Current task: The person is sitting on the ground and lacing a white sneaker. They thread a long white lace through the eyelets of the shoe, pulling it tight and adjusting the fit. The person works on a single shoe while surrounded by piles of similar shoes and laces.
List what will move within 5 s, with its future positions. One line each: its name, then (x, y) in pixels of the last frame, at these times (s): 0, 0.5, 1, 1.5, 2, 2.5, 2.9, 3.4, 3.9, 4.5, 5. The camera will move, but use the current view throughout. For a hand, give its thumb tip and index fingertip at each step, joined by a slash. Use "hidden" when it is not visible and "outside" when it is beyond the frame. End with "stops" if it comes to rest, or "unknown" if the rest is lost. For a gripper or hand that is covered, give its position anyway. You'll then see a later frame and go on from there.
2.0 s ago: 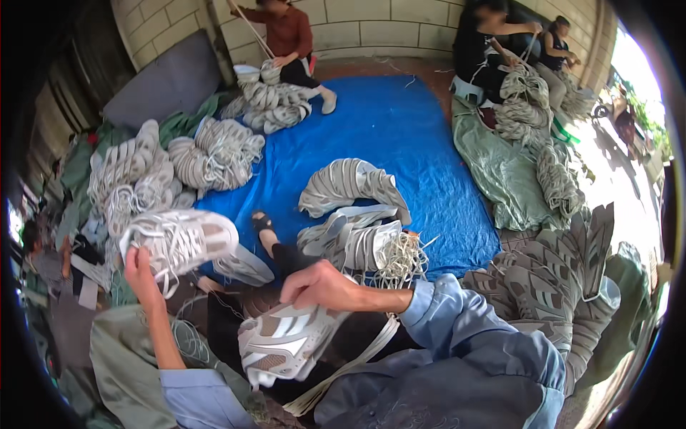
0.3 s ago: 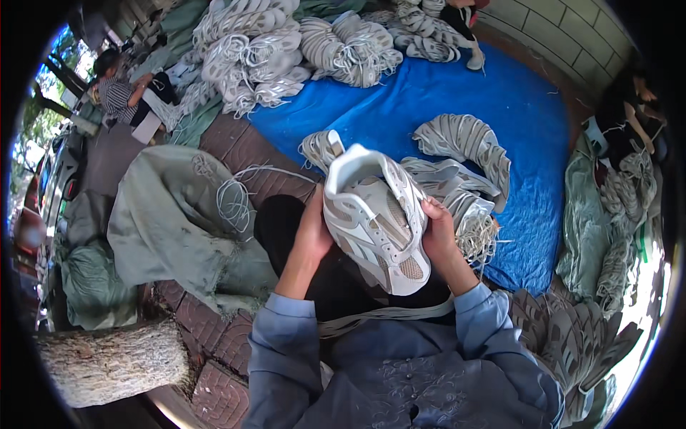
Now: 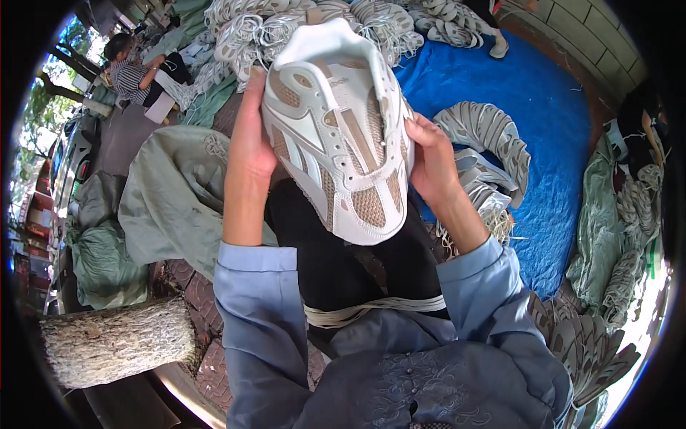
white and beige sneaker upper: (338, 134) (374, 217) (372, 217) (369, 216) (382, 216) (382, 202) (370, 194) (370, 194) (370, 194) (370, 194) (376, 203)
long white shoelace: hidden hidden hidden hidden hidden hidden (414, 255) (403, 224) (359, 184) (359, 225) (389, 217)
left hand: (258, 71)/(288, 69) (337, 176)/(336, 170) (360, 205)/(346, 179) (363, 213)/(349, 190) (380, 230)/(372, 202) (386, 232)/(381, 208) (368, 283)/(368, 283) (252, 224)/(256, 228) (344, 179)/(345, 198) (358, 206)/(375, 203) (397, 270)/(394, 239)
right hand: (405, 123)/(393, 117) (402, 217)/(405, 218) (392, 213)/(402, 220) (395, 211)/(405, 219) (415, 303)/(416, 300) (419, 291)/(419, 284) (475, 226)/(475, 229) (593, 178)/(599, 182) (377, 199)/(371, 196) (370, 234)/(363, 228) (408, 217)/(408, 217)

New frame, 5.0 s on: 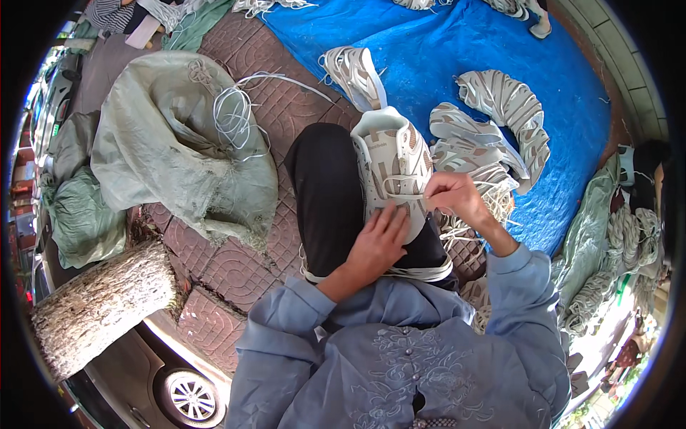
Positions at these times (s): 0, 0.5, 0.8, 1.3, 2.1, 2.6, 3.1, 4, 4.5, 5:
long white shoelace: (407, 195) (431, 195) (391, 202) (395, 207) (391, 200) (390, 204) (388, 205) (379, 203) hidden hidden
left hand: (402, 248)/(407, 218) (401, 249)/(410, 220) (398, 248)/(406, 219) (391, 217)/(392, 204) (396, 232)/(393, 214) (392, 229)/(392, 214) (391, 231)/(391, 215) (389, 235)/(390, 215) (398, 240)/(398, 219) (403, 238)/(402, 221)
right hand: (430, 201)/(429, 201) (442, 197)/(439, 191) (405, 202)/(406, 199) (404, 207)/(406, 205) (406, 194)/(408, 195) (401, 199)/(404, 196) (398, 201)/(399, 199) (386, 203)/(387, 200) (382, 206)/(382, 200) (369, 210)/(372, 203)

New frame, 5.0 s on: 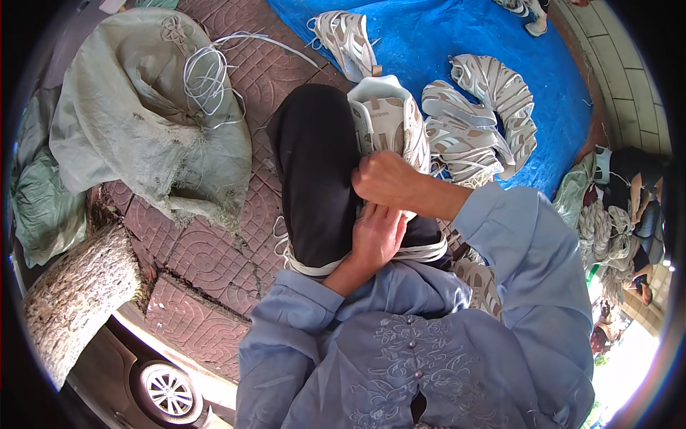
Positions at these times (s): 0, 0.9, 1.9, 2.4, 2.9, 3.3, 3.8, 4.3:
white and beige sneaker upper: (388, 142) (391, 145) (391, 142) (390, 152) (379, 153) stops
long white shoelace: hidden (395, 177) (397, 176) (398, 175) (389, 176) (390, 175) (275, 182) (275, 174)
left hand: (403, 218)/(403, 199) (411, 222)/(416, 199) (408, 222)/(412, 196) (382, 189)/(386, 172) (364, 184)/(366, 179) (374, 184)/(375, 182) (33, 217)/(36, 216) (38, 189)/(43, 178)
right hand: (365, 185)/(369, 178) (397, 166)/(396, 165) (373, 180)/(377, 174) (411, 168)/(409, 165) (400, 174)/(398, 163) (397, 177)/(393, 161) (418, 178)/(417, 165) (409, 187)/(404, 183)

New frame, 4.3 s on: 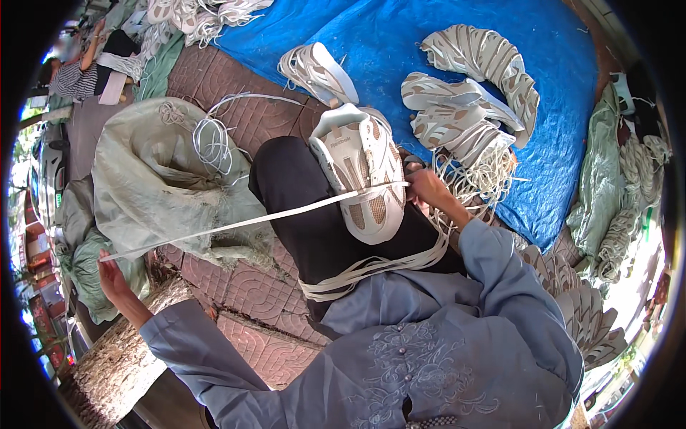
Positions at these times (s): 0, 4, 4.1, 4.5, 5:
long white shoelace: (281, 214) (334, 194) (339, 193) (353, 200) (357, 199)
left hand: (97, 262)/(100, 253) (289, 177)/(289, 171) (301, 175)/(301, 170) (345, 197)/(345, 197) (352, 206)/(352, 204)
right hand: (411, 191)/(406, 188) (368, 168)/(367, 164) (362, 170)/(363, 165) (352, 181)/(357, 182) (351, 185)/(353, 184)

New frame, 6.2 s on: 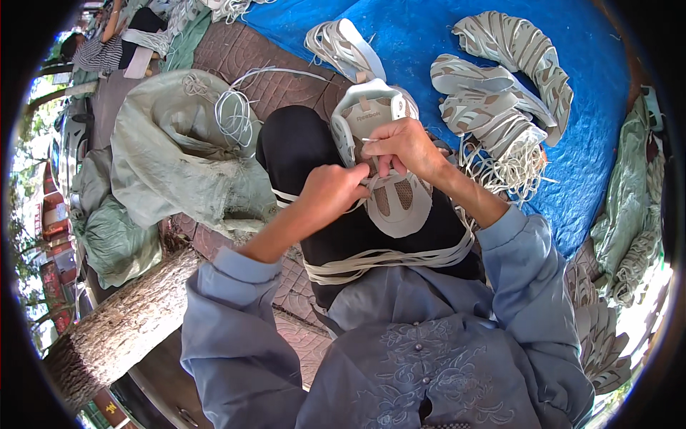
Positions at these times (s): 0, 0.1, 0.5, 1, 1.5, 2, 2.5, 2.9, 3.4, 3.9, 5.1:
white and beige sneaker upper: (381, 159) (380, 160) (379, 159) (382, 155) (386, 153) (386, 153) (396, 148) (394, 148) (384, 153) (386, 149) (390, 155)
long white shoelace: (373, 178) (374, 181) (369, 179) (376, 179) (382, 176) (379, 174) (388, 177) (393, 169) (346, 177) (374, 179) (408, 168)
left hand: (369, 194)/(358, 181) (368, 195)/(355, 187) (370, 198)/(358, 189) (373, 189)/(361, 193) (378, 186)/(366, 189) (374, 186)/(370, 190) (381, 189)/(379, 181) (393, 176)/(384, 171) (339, 165)/(350, 167) (374, 166)/(378, 167) (404, 158)/(406, 155)
right hand: (367, 148)/(368, 157) (366, 152)/(366, 159) (377, 177)/(378, 171) (380, 177)/(384, 170) (388, 174)/(391, 168) (391, 171)/(393, 166) (397, 174)/(398, 170) (401, 165)/(399, 161) (387, 162)/(372, 150) (384, 175)/(363, 144) (418, 183)/(419, 185)

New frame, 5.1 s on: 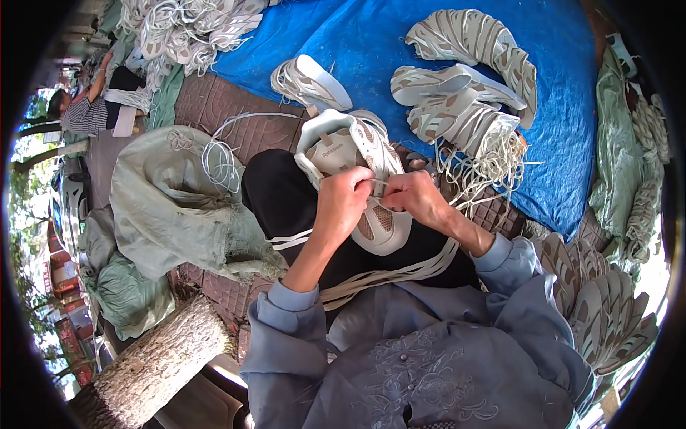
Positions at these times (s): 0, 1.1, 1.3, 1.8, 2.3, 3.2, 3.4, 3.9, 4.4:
long white shoelace: (375, 189) (383, 183) (378, 180) (367, 181) (374, 188) (361, 189) (365, 192) (368, 189) (363, 193)
left hand: (369, 181)/(371, 177) (373, 179)/(381, 172) (368, 177)/(375, 168) (361, 176)/(368, 160) (362, 181)/(363, 178) (357, 175)/(362, 166) (363, 178)/(369, 172) (361, 182)/(363, 175) (353, 178)/(350, 171)
right hand: (388, 201)/(390, 203) (388, 196)/(388, 194) (381, 190)/(382, 187) (382, 186)/(374, 173) (375, 171)/(383, 165) (380, 187)/(382, 181) (384, 191)/(385, 184) (381, 183)/(384, 181) (364, 175)/(364, 170)

